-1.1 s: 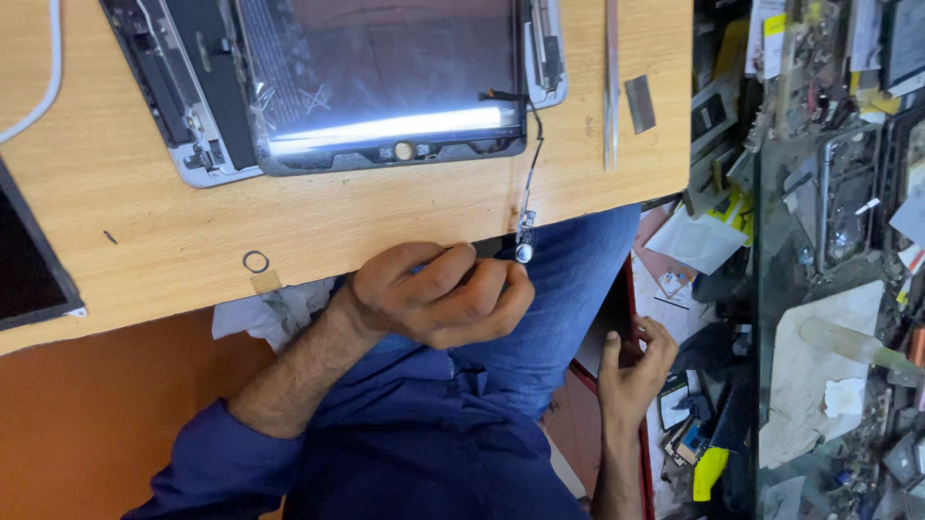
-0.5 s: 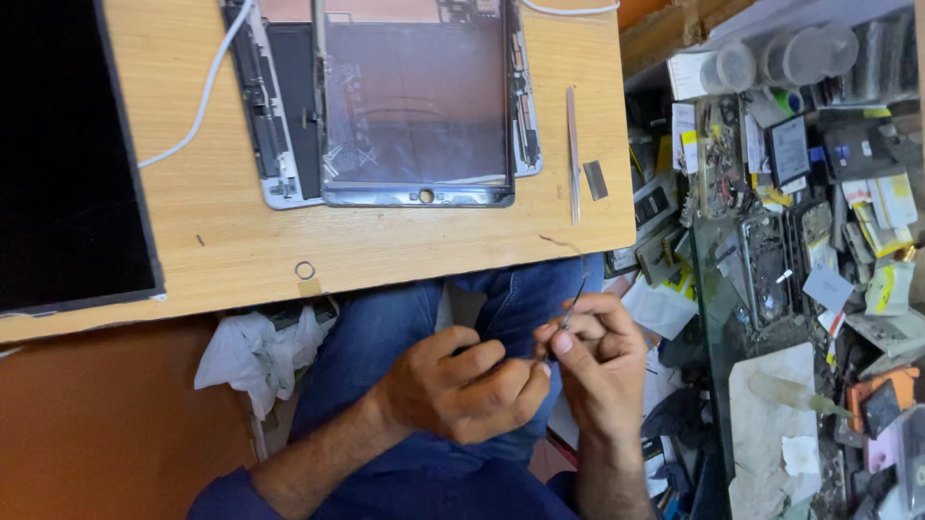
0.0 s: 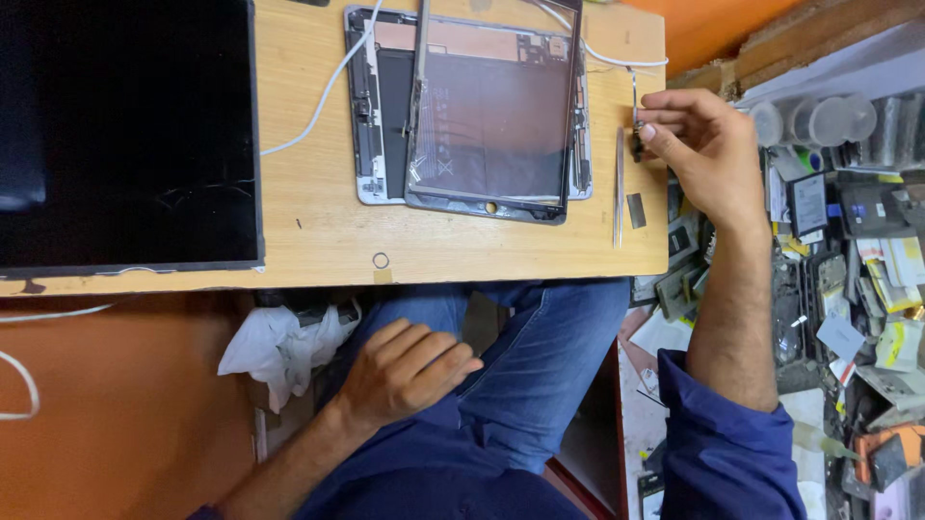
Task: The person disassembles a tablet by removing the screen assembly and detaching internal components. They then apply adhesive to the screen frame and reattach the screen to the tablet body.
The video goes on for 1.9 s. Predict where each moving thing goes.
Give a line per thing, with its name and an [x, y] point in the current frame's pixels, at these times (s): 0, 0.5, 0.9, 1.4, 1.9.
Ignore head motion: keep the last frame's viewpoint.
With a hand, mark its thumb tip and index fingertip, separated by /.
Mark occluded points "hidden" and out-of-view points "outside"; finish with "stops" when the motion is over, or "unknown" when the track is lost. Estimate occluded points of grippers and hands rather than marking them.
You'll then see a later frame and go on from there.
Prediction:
black-framed glass digitizer: [494, 104] [480, 107] [510, 87] [633, 420] [437, 409]
left hand: [478, 366]/[462, 352] [437, 370]/[443, 351] [442, 377]/[446, 362] [412, 475]/[465, 381] [356, 359]/[375, 345]
right hand: [648, 128]/[655, 98] [543, 219]/[575, 197] [580, 185]/[582, 158] [648, 401]/[636, 389] [516, 402]/[505, 379]

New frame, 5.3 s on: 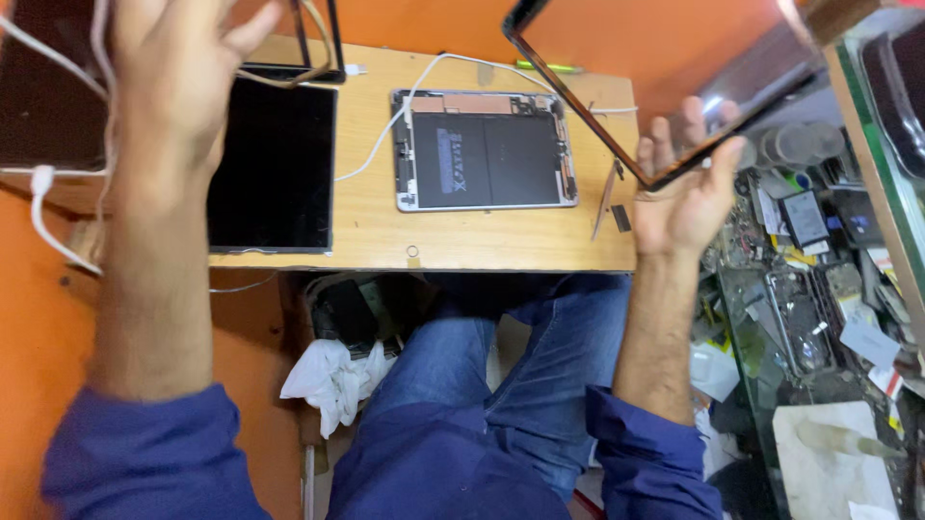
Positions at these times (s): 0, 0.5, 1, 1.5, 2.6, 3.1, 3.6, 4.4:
glass digitizer with orange tape: [665, 65] [679, 174] [427, 240] [301, 304] [651, 357] [651, 365] [628, 320] [606, 247]
right hand: [741, 145]/[725, 111] [847, 81]/[766, 98] [552, 51]/[509, 89] [465, 259]/[466, 209] [732, 405]/[716, 376] [741, 413]/[721, 386] [719, 368]/[695, 347] [727, 284]/[694, 261]

